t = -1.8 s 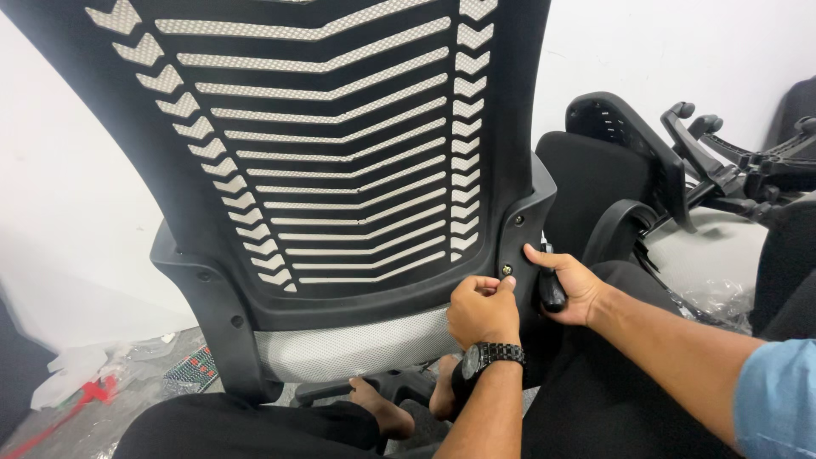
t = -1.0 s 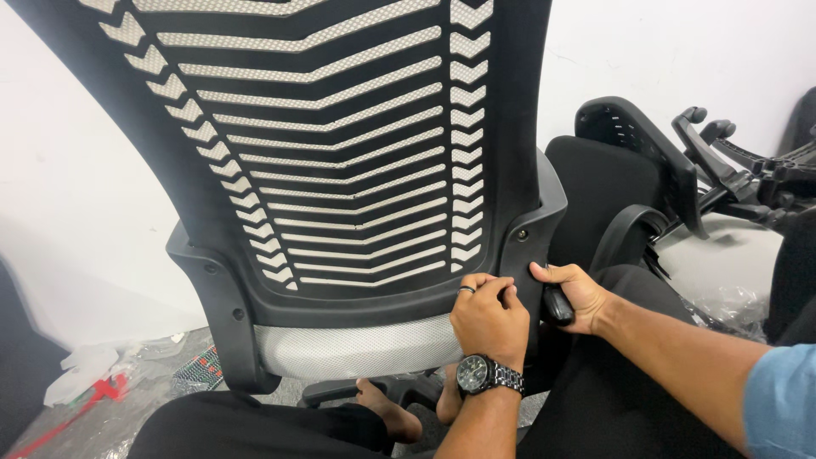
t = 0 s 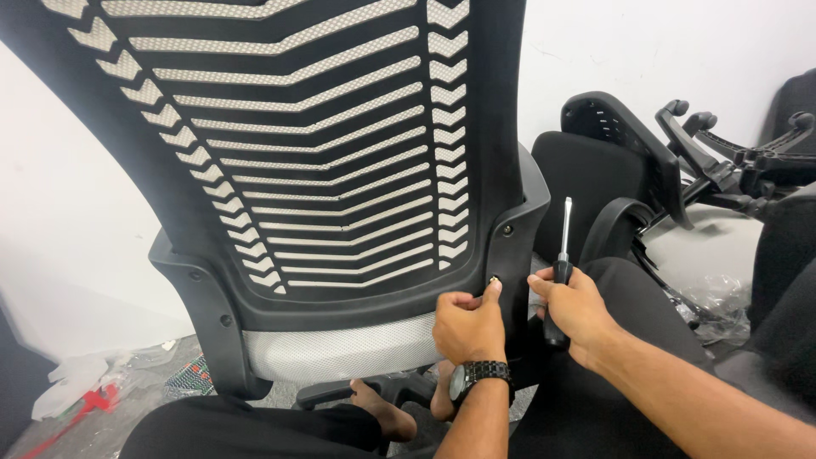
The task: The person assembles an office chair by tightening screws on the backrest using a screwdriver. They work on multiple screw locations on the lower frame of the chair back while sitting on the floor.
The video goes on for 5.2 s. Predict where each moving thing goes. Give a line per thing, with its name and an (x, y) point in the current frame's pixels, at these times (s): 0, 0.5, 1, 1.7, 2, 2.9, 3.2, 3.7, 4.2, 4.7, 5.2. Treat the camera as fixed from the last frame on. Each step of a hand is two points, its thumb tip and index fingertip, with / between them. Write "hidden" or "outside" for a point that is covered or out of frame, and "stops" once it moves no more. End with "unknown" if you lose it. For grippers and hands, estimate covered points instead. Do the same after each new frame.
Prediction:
black-handled screwdriver: (562, 270) (539, 268) (511, 263) (572, 336) (562, 335) (519, 346) (514, 338) (515, 347) (523, 292) stops
small brass screw: (493, 280) (494, 278) (494, 278) (498, 275) (496, 273) (491, 268) (486, 264) (485, 271) (484, 272) (484, 274) hidden
left hand: (495, 289)/(475, 303) (486, 286)/(453, 305) (487, 286)/(451, 303) (494, 273)/(454, 301) (493, 274)/(451, 301) (488, 276)/(451, 287) (483, 275)/(479, 257) (484, 278)/(476, 264) (490, 283)/(484, 276) (485, 275)/(485, 270) (485, 275)/(483, 271)
right hand: (531, 277)/(535, 281) (513, 290)/(517, 286) (501, 283)/(506, 278) (569, 343)/(568, 332) (560, 345)/(561, 334) (512, 345)/(502, 346) (499, 358)/(485, 334) (503, 363)/(496, 342) (513, 304)/(509, 290) stops

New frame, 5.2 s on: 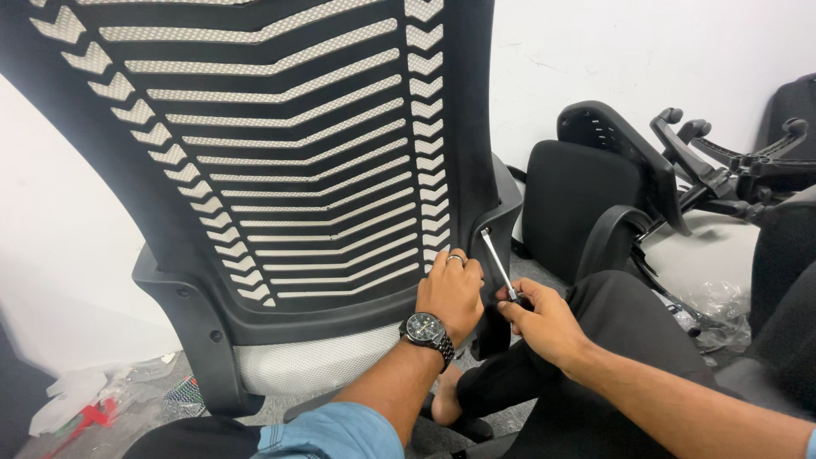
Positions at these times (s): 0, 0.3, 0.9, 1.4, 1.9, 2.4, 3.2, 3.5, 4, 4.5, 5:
black-handled screwdriver: (515, 297) (512, 296) (506, 285) (512, 285) (514, 289) (516, 292) (514, 354) (515, 354) (512, 349) (514, 335) (524, 317)
right hand: (502, 308)/(497, 301) (496, 305)/(493, 298) (493, 293)/(488, 285) (497, 291)/(488, 287) (500, 294)/(492, 291) (504, 297)/(495, 295) (491, 326)/(488, 350) (486, 331)/(485, 346) (491, 332)/(482, 344) (490, 320)/(495, 334) (525, 303)/(519, 314)

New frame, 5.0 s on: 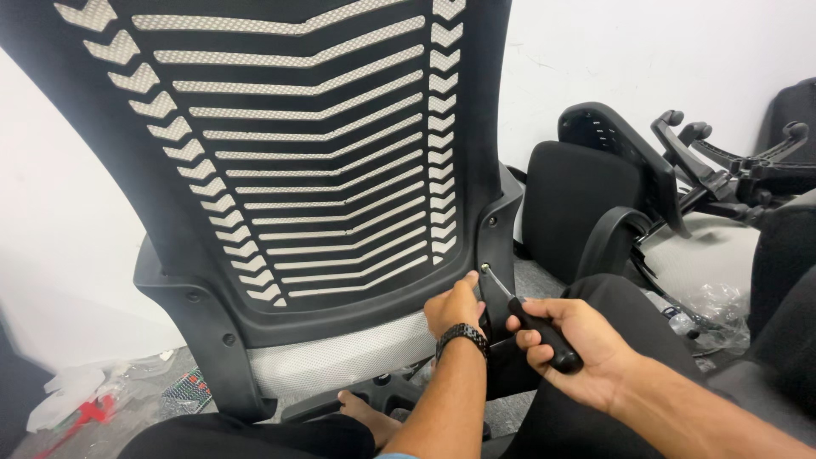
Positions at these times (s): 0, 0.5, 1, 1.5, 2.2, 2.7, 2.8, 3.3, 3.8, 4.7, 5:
black-handled screwdriver: (527, 316) (531, 310) (524, 329) (521, 332) (518, 327) (527, 327) (529, 325) (531, 325) (528, 331) (530, 335) (529, 327)
left hand: (471, 276)/(474, 283) (476, 283)/(451, 306) (475, 284)/(451, 305) (475, 285)/(448, 306) (476, 284)/(447, 305) stops
right hand: (528, 302)/(522, 314) (541, 303)/(523, 312) (539, 324)/(531, 338) (537, 329)/(526, 344) (527, 328)/(512, 333) (541, 330)/(518, 327) (540, 336)/(521, 325) (547, 336)/(528, 338) (541, 355)/(529, 333) (535, 353)/(527, 359) (539, 328)/(521, 339)

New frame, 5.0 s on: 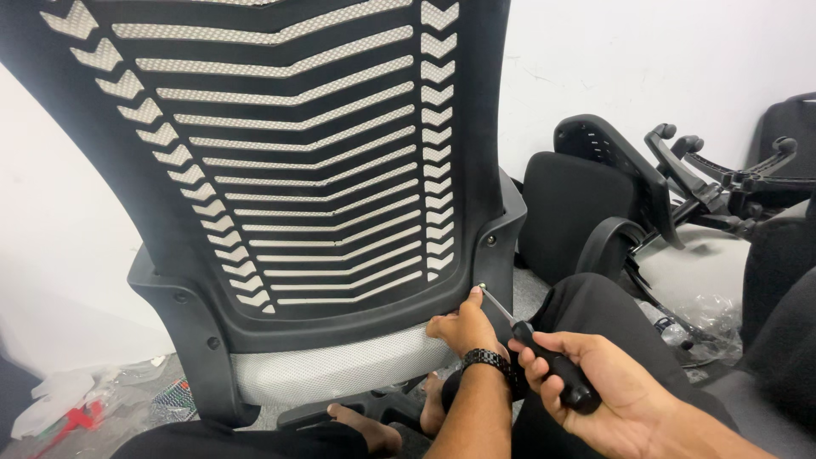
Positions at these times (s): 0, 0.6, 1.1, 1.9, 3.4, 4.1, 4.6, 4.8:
black-handled screwdriver: (528, 337) (520, 337) (528, 337) (533, 337) (528, 303) (484, 291) (479, 299) (474, 309)
left hand: (475, 292)/(441, 312) (475, 291)/(441, 312) (476, 293)/(444, 311) (480, 292)/(440, 316) (466, 307)/(443, 311) (469, 299)/(467, 313) (471, 301)/(462, 319) (464, 312)/(459, 330)
right hand: (538, 338)/(520, 348) (534, 340)/(530, 361) (544, 341)/(534, 356) (547, 354)/(547, 380) (525, 328)/(529, 322) (489, 301)/(480, 284) (484, 308)/(474, 281) (486, 317)/(470, 291)

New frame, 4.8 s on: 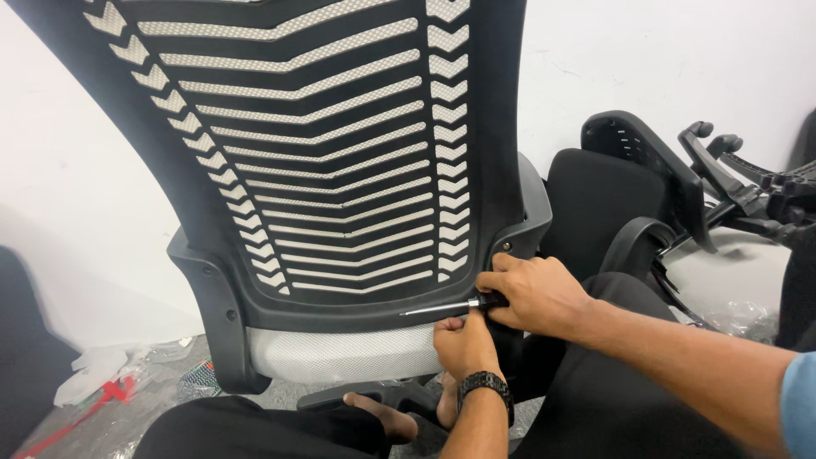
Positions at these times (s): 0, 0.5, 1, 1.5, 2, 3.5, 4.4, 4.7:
black-handled screwdriver: (485, 302) (566, 272) (532, 305) (533, 302) (535, 297) (551, 303) stops
left hand: (475, 305)/(469, 322) (475, 310)/(466, 327) (480, 307)/(477, 302) (481, 306)/(472, 307) (480, 299)/(472, 302) (498, 304)/(499, 297) (494, 306)/(486, 304) (496, 301)/(490, 302)
right hand: (496, 311)/(481, 283) (537, 282)/(535, 273) (497, 291)/(508, 313) (499, 290)/(512, 315) (499, 288)/(513, 313) (518, 289)/(532, 313) (516, 286)/(527, 311) (517, 285)/(526, 309)

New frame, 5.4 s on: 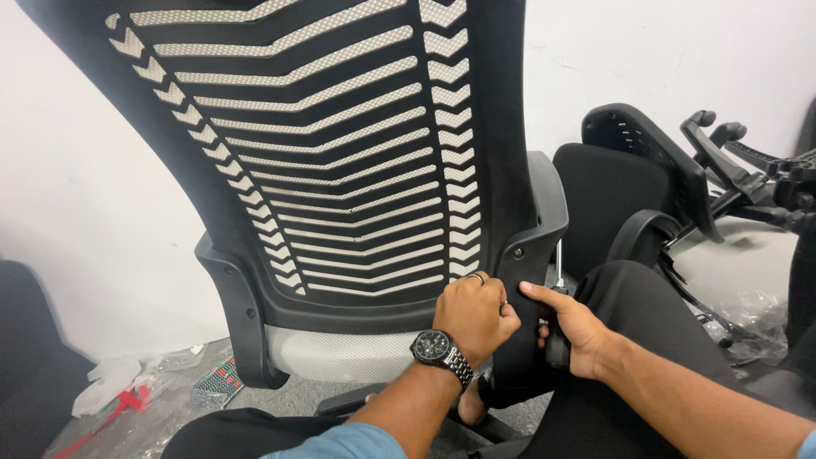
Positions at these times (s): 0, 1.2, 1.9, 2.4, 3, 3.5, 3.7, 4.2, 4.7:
black-handled screwdriver: (558, 300) (558, 305) (545, 366) (549, 368) (552, 364) (558, 364) (564, 366) (568, 353) (564, 352)
small brass screw: hidden (505, 303) (505, 303) (512, 297) (517, 297) (516, 294) stops
left hand: (505, 305)/(497, 302) (499, 322)/(469, 336) (501, 304)/(482, 320) (516, 297)/(493, 313) (524, 301)/(531, 311) (521, 300)/(526, 299) (522, 294)/(521, 297) (515, 294)/(523, 295) (523, 294)/(523, 293)
right hand: (523, 286)/(536, 313) (519, 309)/(534, 319) (539, 356)/(546, 375) (545, 359)/(543, 381) (544, 357)/(548, 383) (561, 387)/(561, 361) (569, 399)/(574, 355) (585, 399)/(576, 329) (580, 374)/(571, 345)

